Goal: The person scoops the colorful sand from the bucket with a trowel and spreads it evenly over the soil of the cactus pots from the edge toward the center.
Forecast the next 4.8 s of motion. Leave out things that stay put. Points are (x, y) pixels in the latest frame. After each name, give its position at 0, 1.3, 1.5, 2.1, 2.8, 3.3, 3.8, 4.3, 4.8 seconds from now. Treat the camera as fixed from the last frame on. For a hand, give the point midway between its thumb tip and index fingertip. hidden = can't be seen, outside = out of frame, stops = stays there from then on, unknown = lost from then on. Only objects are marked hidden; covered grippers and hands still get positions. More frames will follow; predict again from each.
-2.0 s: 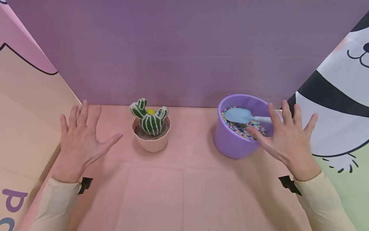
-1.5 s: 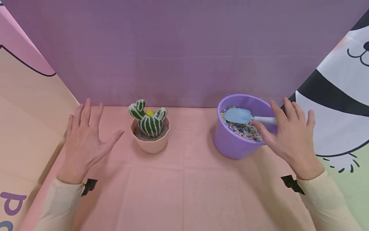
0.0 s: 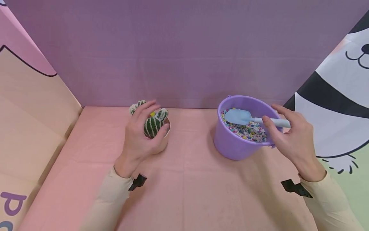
light blue trowel: (250, 119) (250, 119) (250, 119) (249, 118) (257, 120) (268, 129) (255, 126) (250, 126) (247, 124)
left hand: (172, 116) (213, 128) (217, 128) (234, 127) stops
right hand: (272, 113) (263, 119) (265, 120) (269, 122) (272, 124) (280, 128) (268, 126) (261, 126) (258, 124)

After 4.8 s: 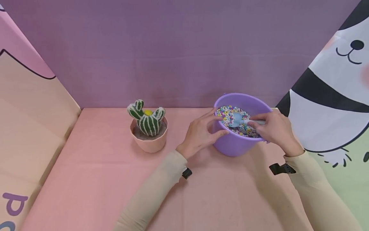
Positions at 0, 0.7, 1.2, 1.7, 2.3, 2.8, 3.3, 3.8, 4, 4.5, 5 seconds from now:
light blue trowel: (242, 121) (251, 119) (254, 119) (255, 119) (254, 119) (252, 119) (247, 120) (237, 119) (232, 119) (218, 122) (204, 126)
left hand: (231, 125) (231, 125) (231, 125) (231, 125) (229, 123) (217, 123) (206, 123) (188, 125) (180, 126) (166, 129) (150, 129)
right hand: (253, 121) (266, 122) (271, 124) (273, 125) (272, 124) (271, 124) (265, 124) (255, 122) (250, 122) (235, 124) (220, 127)

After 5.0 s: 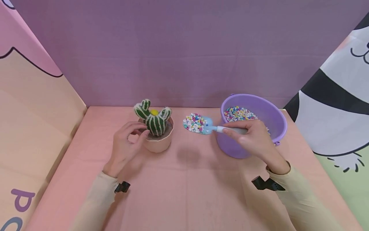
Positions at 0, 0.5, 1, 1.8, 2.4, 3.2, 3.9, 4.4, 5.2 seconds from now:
light blue trowel: (210, 127) (198, 129) (191, 130) (188, 128) (187, 127) stops
right hand: (227, 128) (216, 130) (208, 130) (203, 126) (202, 125) stops

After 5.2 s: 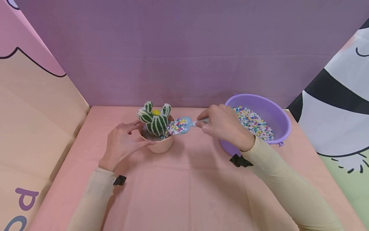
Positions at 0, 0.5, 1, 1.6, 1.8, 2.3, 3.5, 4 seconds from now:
left hand: (157, 134) (156, 130) (157, 134) (159, 138) (159, 135) (158, 139) stops

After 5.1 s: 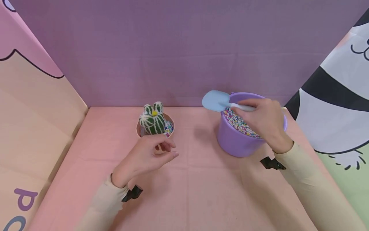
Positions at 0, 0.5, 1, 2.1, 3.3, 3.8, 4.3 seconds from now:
light blue trowel: (227, 103) (242, 107) (253, 112) (260, 123) stops
left hand: (183, 151) (206, 143) (216, 134) (237, 125) stops
right hand: (239, 107) (255, 110) (265, 115) (269, 123) (277, 124) stops

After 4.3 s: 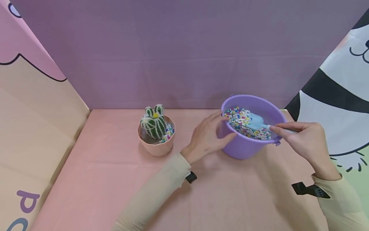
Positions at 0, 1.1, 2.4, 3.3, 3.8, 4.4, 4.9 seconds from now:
light blue trowel: (261, 124) (247, 126) (214, 126) (191, 129) (187, 129) stops
left hand: (236, 126) (210, 132) (158, 139) (150, 133) (152, 135) (151, 138) (152, 141)
right hand: (278, 128) (263, 128) (230, 128) (207, 128) (202, 128) (200, 128) (199, 127)

